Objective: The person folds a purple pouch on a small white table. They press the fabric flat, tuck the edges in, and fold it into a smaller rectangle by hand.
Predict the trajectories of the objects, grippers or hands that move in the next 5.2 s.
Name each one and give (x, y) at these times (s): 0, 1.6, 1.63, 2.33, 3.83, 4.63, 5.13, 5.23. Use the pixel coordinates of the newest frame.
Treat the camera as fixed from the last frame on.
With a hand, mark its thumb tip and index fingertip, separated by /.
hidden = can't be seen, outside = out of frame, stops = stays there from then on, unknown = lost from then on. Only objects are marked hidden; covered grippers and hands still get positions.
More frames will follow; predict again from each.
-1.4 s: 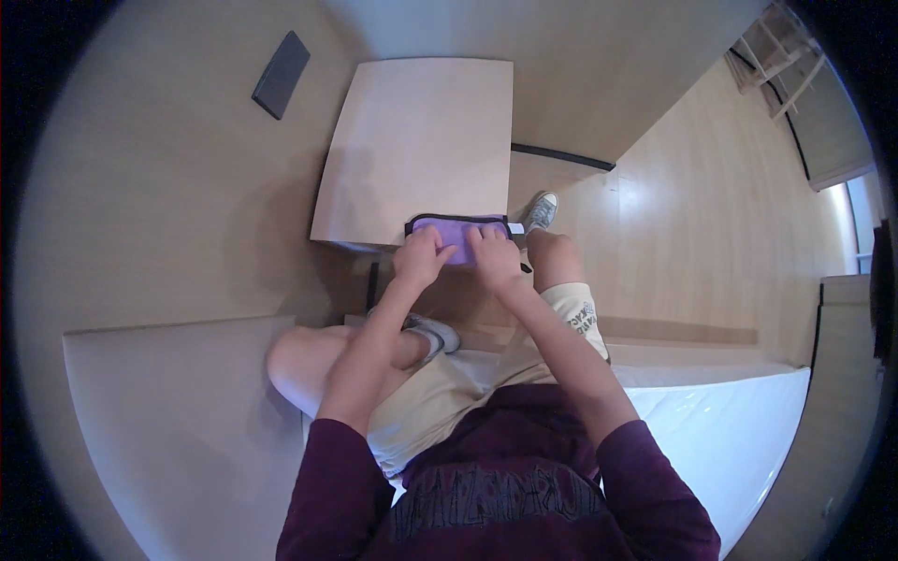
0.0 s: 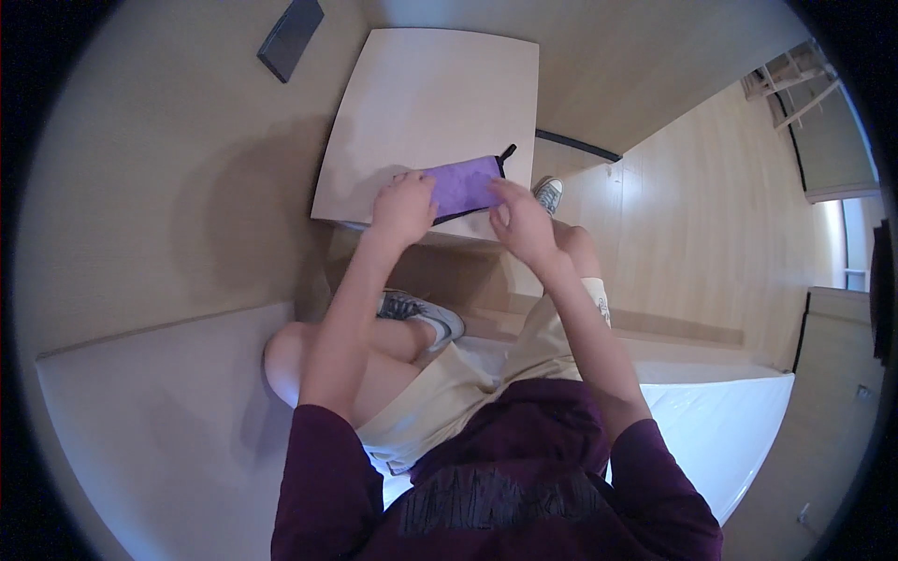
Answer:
purple and gray cloth with black trim: (452, 191) (425, 80) (423, 80) (418, 96) (451, 193) (446, 188) stops
left hand: (432, 207)/(431, 181) (426, 92)/(422, 68) (426, 92)/(422, 68) (422, 107)/(414, 83) (451, 227)/(452, 185) (445, 216)/(448, 179) (445, 207)/(447, 172) (446, 208)/(448, 170)
right hand: (496, 209)/(493, 184) (427, 91)/(436, 68) (429, 85)/(438, 62) (423, 104)/(431, 81) (456, 224)/(467, 183) (452, 216)/(462, 180) (449, 206)/(462, 171) (449, 205)/(462, 171)

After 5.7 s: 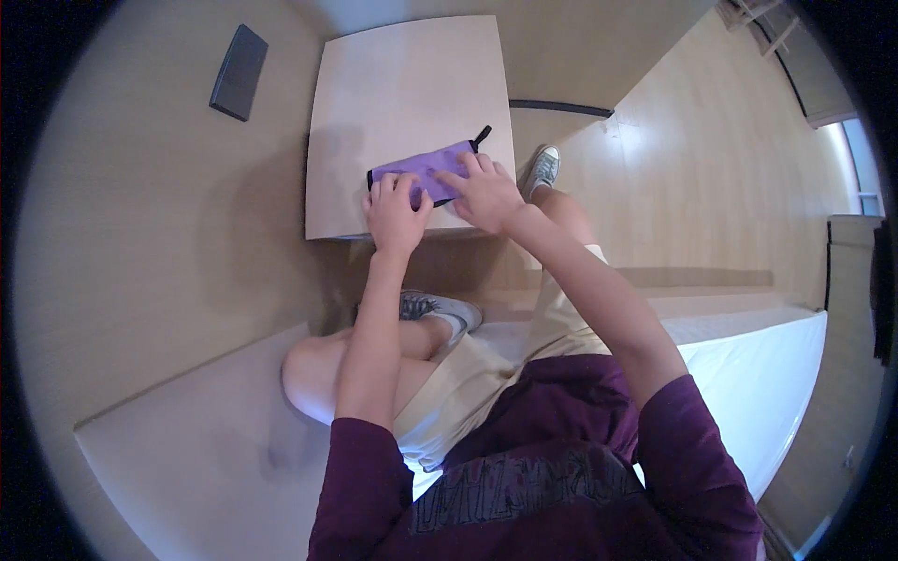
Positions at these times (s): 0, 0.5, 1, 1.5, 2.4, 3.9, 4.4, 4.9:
purple and gray cloth with black trim: (424, 177) (423, 179) (420, 177) (417, 173) (412, 162) (437, 208) (443, 201) (441, 185)
left hand: (425, 192)/(415, 180) (435, 196)/(415, 198) (434, 191)/(413, 194) (429, 187)/(410, 189) (418, 176)/(402, 176) (394, 229)/(401, 218) (415, 218)/(415, 206) (390, 172)/(379, 172)
right hand: (458, 205)/(441, 169) (442, 197)/(439, 174) (436, 203)/(437, 172) (435, 202)/(430, 160) (422, 191)/(424, 150) (480, 231)/(478, 215) (486, 187)/(486, 181) (503, 147)/(509, 134)

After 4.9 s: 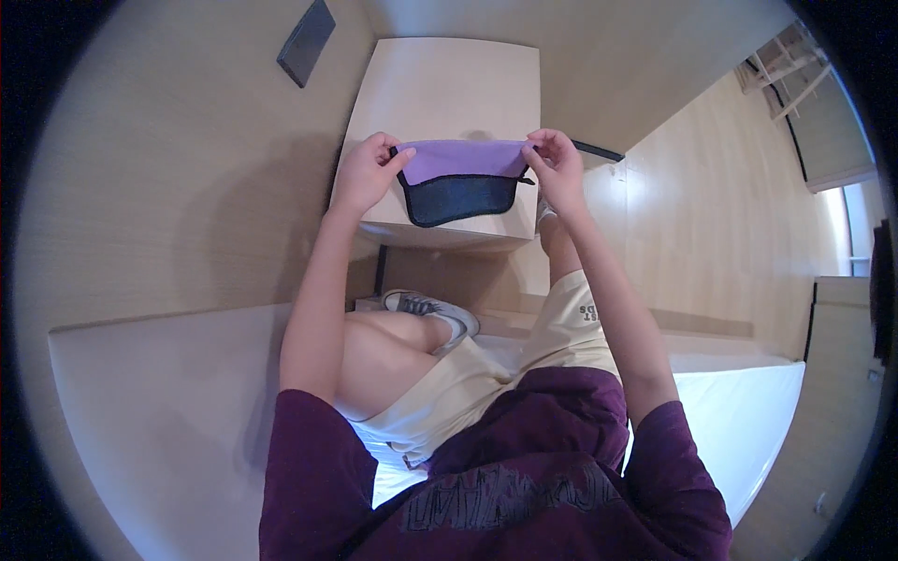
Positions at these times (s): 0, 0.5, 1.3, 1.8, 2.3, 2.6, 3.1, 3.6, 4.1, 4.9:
purple and gray cloth with black trim: (460, 175) (454, 163) (459, 158) (462, 182) (462, 203) (462, 209) (459, 212) (466, 157) (467, 180) (493, 127)
left hand: (413, 155)/(401, 155) (407, 161)/(399, 144) (410, 151)/(405, 148) (413, 167)/(408, 160) (412, 227)/(413, 212) (423, 227)/(415, 218) (418, 207)/(411, 197) (409, 185)/(411, 173) (435, 183)/(416, 173) (446, 96)/(448, 105)
right hand: (525, 148)/(531, 137) (523, 147)/(525, 133) (532, 134)/(537, 122) (521, 147)/(521, 137) (518, 218)/(508, 206) (508, 215)/(505, 198) (503, 203)/(514, 185) (526, 178)/(524, 166) (505, 189)/(512, 175) (541, 108)/(551, 103)

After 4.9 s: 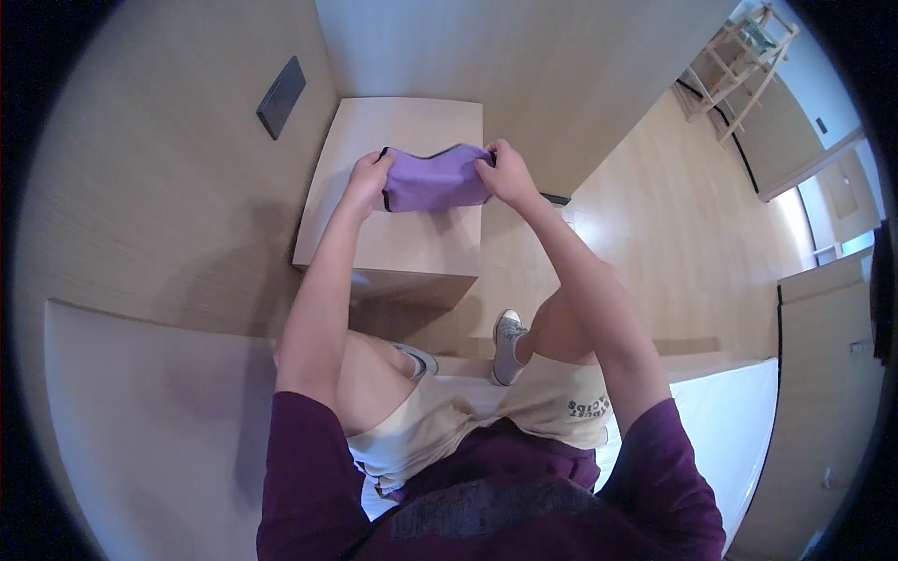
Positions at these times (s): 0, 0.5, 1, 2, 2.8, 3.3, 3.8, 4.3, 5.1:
purple and gray cloth with black trim: (436, 180) (419, 121) (405, 217) (421, 219) (431, 217) (413, 183) (414, 192) (399, 178) (407, 201)
left hand: (396, 153)/(397, 161) (362, 100)/(367, 99) (386, 279)/(376, 267) (377, 215)/(367, 212) (407, 212)/(395, 210) (378, 231)/(373, 224) (384, 201)/(364, 190) (372, 167)/(373, 164) (378, 214)/(356, 191)
right hand: (478, 160)/(488, 155) (465, 108)/(480, 104) (451, 251)/(437, 247) (446, 193)/(448, 178) (461, 190)/(458, 180) (462, 184)/(460, 185) (444, 179)/(457, 163) (424, 157)/(429, 157) (439, 199)/(444, 173)

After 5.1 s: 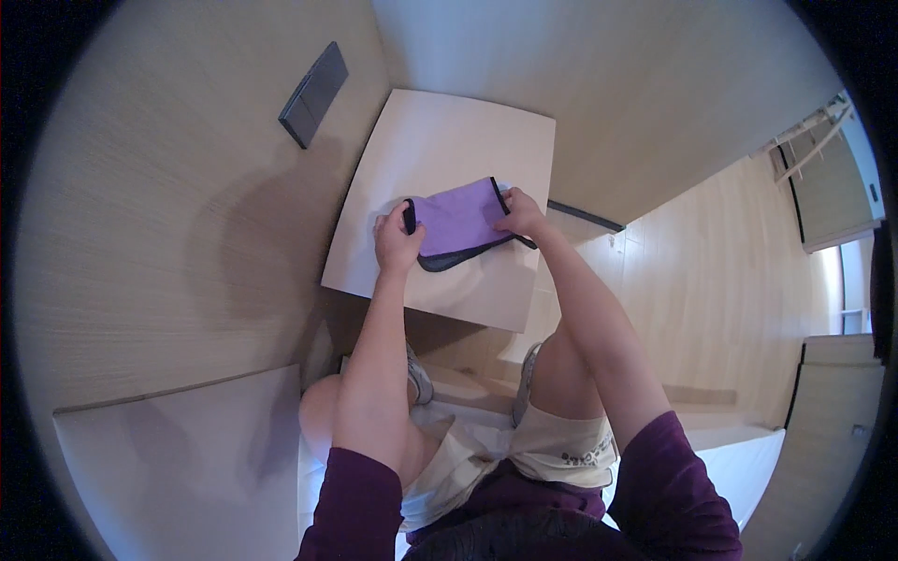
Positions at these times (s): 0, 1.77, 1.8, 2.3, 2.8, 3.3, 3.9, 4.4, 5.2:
purple and gray cloth with black trim: (459, 223) (460, 222) (454, 223) (432, 229) (438, 227) (429, 235) (356, 228) (368, 227) (366, 178)
left hand: (425, 234)/(405, 203) (436, 246)/(419, 207) (441, 250)/(424, 206) (408, 233)/(387, 207) (410, 207)/(411, 183) (421, 230)/(409, 219) (347, 236)/(348, 239) (351, 248)/(336, 254) (340, 195)/(342, 195)
right hand: (494, 228)/(504, 196) (495, 221)/(497, 199) (492, 221)/(495, 199) (426, 270)/(414, 240) (430, 265)/(423, 229) (446, 240)/(452, 216) (412, 205)/(410, 177) (379, 273)/(372, 245) (373, 213)/(366, 185)

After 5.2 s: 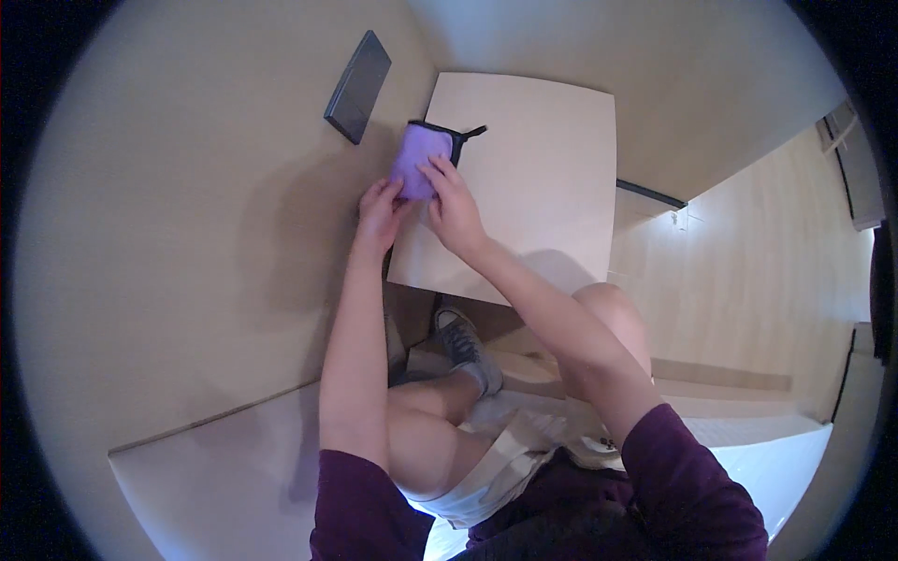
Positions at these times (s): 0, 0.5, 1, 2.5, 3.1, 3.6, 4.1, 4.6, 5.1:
purple and gray cloth with black trim: (425, 160) (426, 206) (424, 203) (428, 198) (419, 198) (518, 188) (540, 204) (561, 210) (568, 183)
left hand: (398, 178)/(400, 177) (407, 229)/(392, 227) (446, 243)/(442, 241) (434, 230)/(421, 220) (435, 225)/(424, 219) (482, 163)/(485, 147) (509, 163)/(516, 120) (541, 182)/(528, 151) (515, 181)/(521, 139)
right hand: (435, 197)/(426, 168) (441, 254)/(427, 222) (515, 217)/(508, 206) (566, 238)/(560, 230) (553, 244)/(547, 224) (552, 202)/(548, 165) (548, 188)/(550, 172) (570, 146)/(565, 141) (588, 140)/(590, 130)

